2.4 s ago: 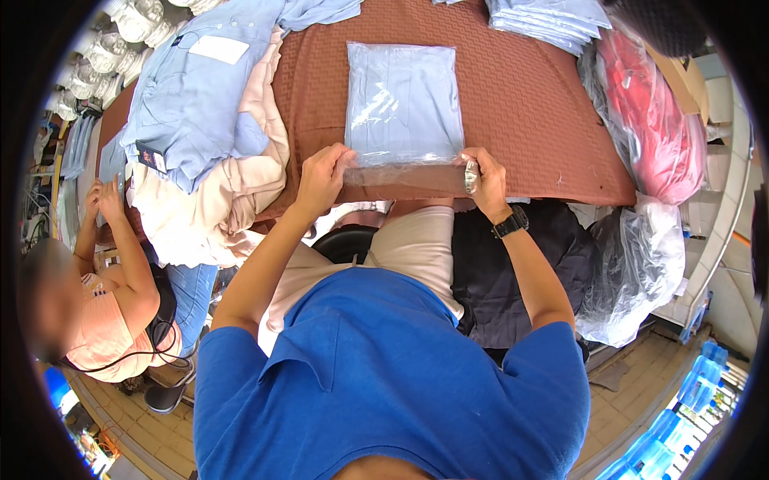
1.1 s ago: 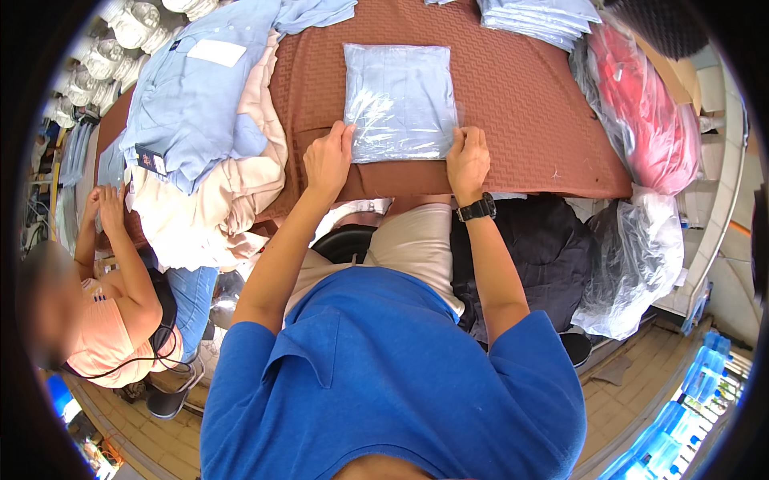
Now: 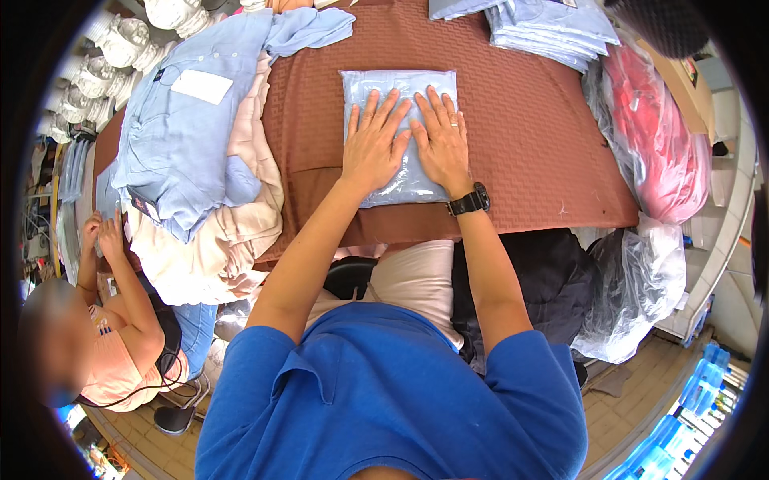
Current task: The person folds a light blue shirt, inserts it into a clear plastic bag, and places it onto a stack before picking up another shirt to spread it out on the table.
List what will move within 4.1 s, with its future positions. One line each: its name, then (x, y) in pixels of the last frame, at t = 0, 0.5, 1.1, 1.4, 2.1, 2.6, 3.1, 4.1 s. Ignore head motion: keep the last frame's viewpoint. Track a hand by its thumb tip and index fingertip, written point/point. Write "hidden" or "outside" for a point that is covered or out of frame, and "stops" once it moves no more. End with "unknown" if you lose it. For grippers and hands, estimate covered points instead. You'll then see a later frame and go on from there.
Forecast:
left hand: (408, 131)/(409, 101) (407, 132)/(408, 102) (407, 134)/(409, 102) (406, 135)/(408, 103) (406, 134)/(408, 104) (395, 111)/(395, 85) (398, 106)/(387, 77) (390, 121)/(383, 93)

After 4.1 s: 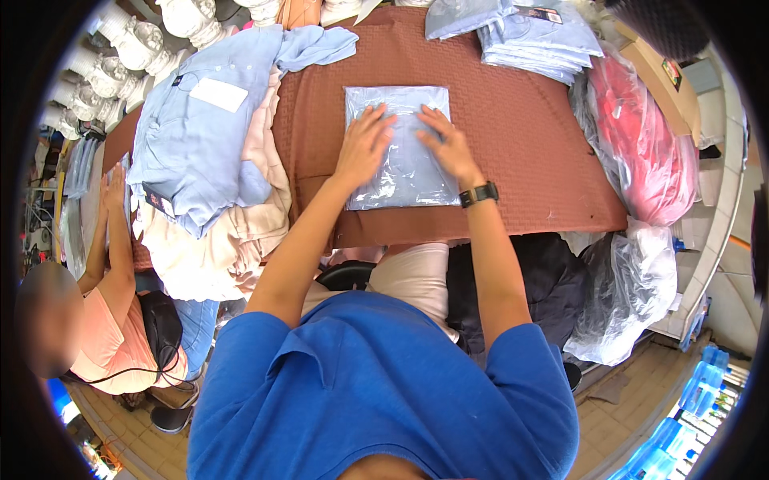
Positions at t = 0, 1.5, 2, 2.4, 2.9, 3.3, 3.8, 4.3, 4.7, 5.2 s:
folded light blue shirt in clear plastic bag: (400, 146) (400, 131) (402, 126) (404, 128) (447, 176) (459, 179) (469, 181) (544, 115) outside (553, 13)
left hand: (389, 133)/(382, 107) (405, 132)/(407, 107) (405, 142)/(408, 115) (370, 119)/(351, 99) (398, 184)/(390, 178) (401, 176)/(380, 161) (426, 201)/(415, 182) (342, 205)/(336, 192) (334, 212)/(328, 202) (335, 212)/(330, 205)
right hand: (424, 128)/(427, 109) (417, 120)/(421, 99) (415, 128)/(420, 107) (461, 139)/(475, 131) (508, 196)/(511, 215) (458, 219)/(454, 224) (473, 207)/(467, 196) (547, 138)/(545, 120) (582, 9)/(585, 5) (545, 32)/(552, 36)

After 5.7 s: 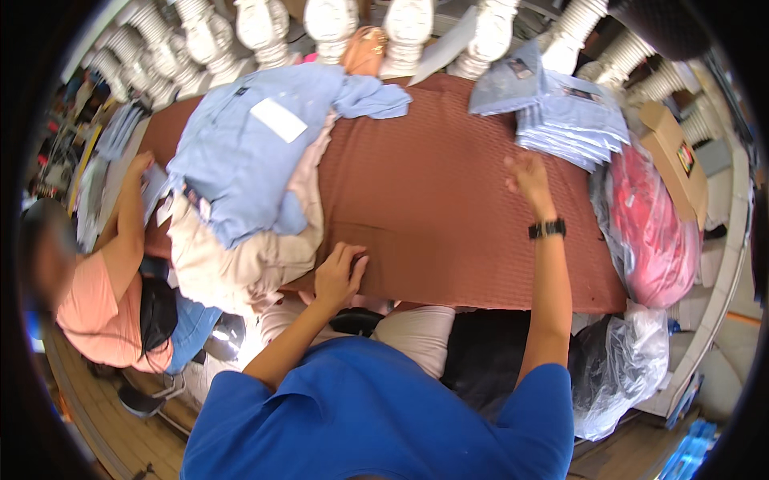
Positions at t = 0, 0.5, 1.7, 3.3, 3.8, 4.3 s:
loose light blue shirt with tag: (246, 144) (248, 152) (314, 107) (407, 154) (496, 172) (472, 182)
left hand: (364, 259)/(362, 251) (207, 162)/(195, 157) (268, 181)/(266, 147) (314, 186)/(321, 170) (202, 137)/(166, 134) (310, 101)/(307, 93)
right hand: (508, 158)/(519, 158) (389, 227)/(391, 214) (491, 55)/(478, 30) (625, 223)/(627, 214) (707, 264)/(718, 258) (631, 210)/(641, 211)

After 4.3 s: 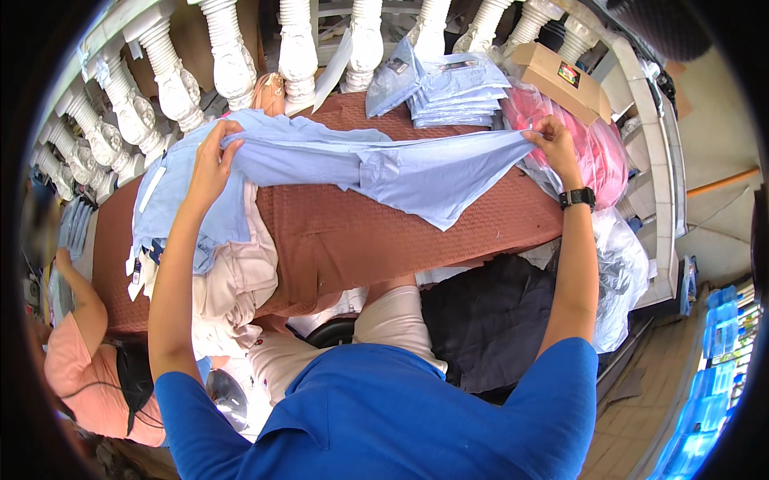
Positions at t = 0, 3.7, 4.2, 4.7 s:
loose light blue shirt with tag: (384, 166) hidden (301, 159) (142, 177)

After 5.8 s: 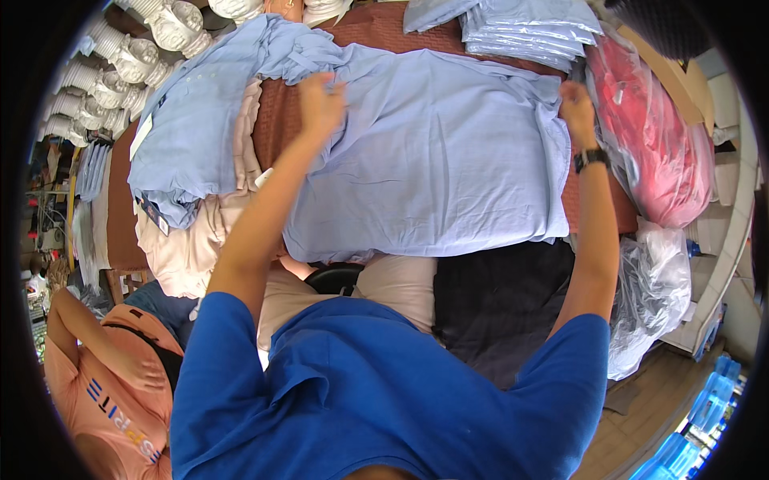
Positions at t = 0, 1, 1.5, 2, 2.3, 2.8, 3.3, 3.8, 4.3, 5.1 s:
loose light blue shirt with tag: (433, 154) (427, 155) (416, 153) (414, 155) (414, 153) (412, 153) (405, 150) (423, 154) (422, 162) (421, 171)
left hand: (342, 81)/(328, 69) (304, 195)/(292, 202) (270, 217)/(264, 219) (294, 141)/(285, 127) (314, 95)/(305, 85) (319, 77)/(298, 68) (306, 67)/(296, 58) (328, 128)/(321, 103) (291, 253)/(290, 254) (300, 247)/(302, 243)
right hand: (558, 87)/(565, 83) (557, 210)/(574, 210) (563, 218)/(574, 223) (563, 151)/(568, 149) (550, 129)/(557, 128) (549, 95)/(562, 95) (546, 72)/(558, 75) (491, 144)/(510, 126) (553, 237)/(566, 240) (537, 234)/(540, 239)

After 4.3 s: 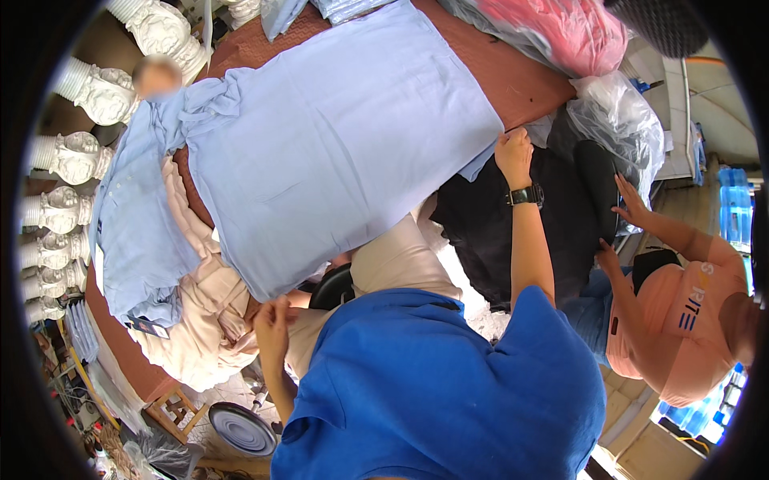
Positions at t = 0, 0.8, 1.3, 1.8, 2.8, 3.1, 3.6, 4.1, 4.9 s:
loose light blue shirt with tag: (339, 144) (342, 148) (343, 163) (335, 140) (332, 141) (324, 150) (325, 146) (323, 135) (323, 144)
left hand: (280, 297)/(281, 298) (285, 287)/(285, 282) (290, 301)/(287, 302) (236, 188)/(228, 172) (232, 147)/(209, 136) (225, 242)/(215, 238) (230, 253)/(221, 252) (272, 213)/(249, 195) (320, 299)/(308, 291)
right hand: (497, 136)/(511, 132) (481, 142)/(487, 144) (508, 131)/(519, 131) (391, 89)/(396, 64) (362, 86)/(367, 56) (370, 132)/(367, 96) (288, 212)/(268, 184) (289, 213)/(271, 178) (383, 192)/(382, 170)

